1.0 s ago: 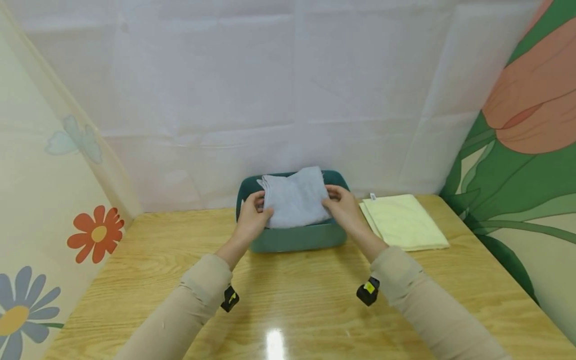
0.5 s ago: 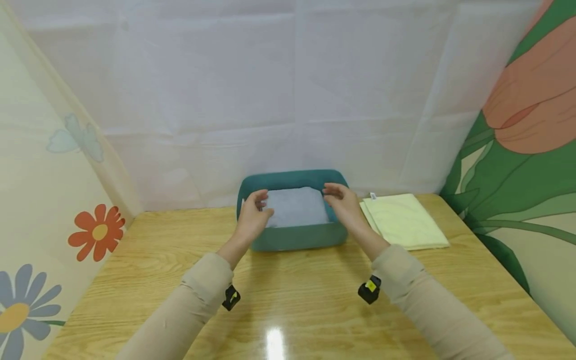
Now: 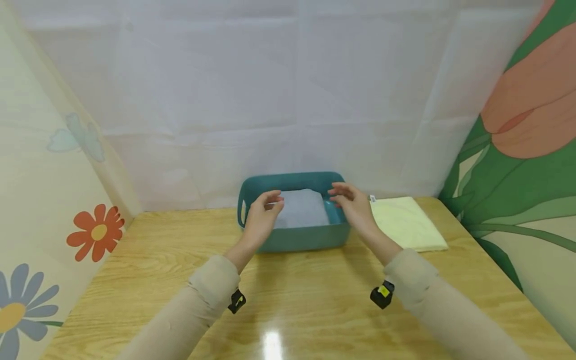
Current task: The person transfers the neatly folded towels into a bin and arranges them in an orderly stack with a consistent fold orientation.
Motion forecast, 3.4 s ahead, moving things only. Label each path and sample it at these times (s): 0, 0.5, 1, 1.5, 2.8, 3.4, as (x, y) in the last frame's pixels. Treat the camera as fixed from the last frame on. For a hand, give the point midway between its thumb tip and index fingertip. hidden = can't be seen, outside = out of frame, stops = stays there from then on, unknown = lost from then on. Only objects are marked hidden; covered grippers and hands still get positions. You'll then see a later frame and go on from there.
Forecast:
left hand: (286, 196) (311, 203) (349, 217) (388, 241) (388, 241) (387, 234)
right hand: (339, 190) (357, 188) (391, 194) (424, 208) (454, 225) (450, 228)

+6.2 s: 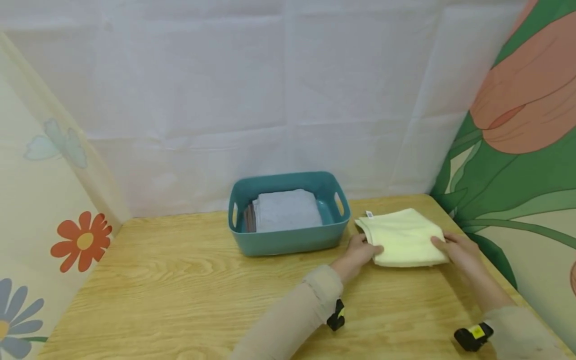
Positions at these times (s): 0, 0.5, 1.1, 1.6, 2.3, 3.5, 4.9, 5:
folded pale yellow towel: (403, 239) (414, 247) (416, 254) (410, 258) (394, 271) (369, 268) (310, 232) (309, 229)
left hand: (386, 245) (395, 251) (399, 252) (391, 257) (372, 268) (342, 263) (283, 235) (281, 232)

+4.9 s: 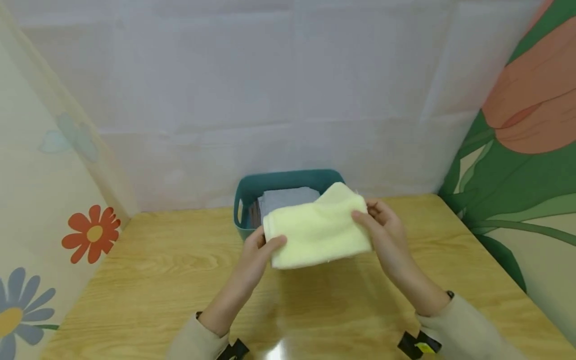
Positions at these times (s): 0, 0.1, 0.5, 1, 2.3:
folded pale yellow towel: (318, 230) (316, 227) (309, 215) (303, 206) (297, 188)
left hand: (290, 232) (288, 229) (281, 215) (279, 204) (273, 184)
right hand: (360, 210) (359, 207) (351, 197) (344, 187) (333, 175)

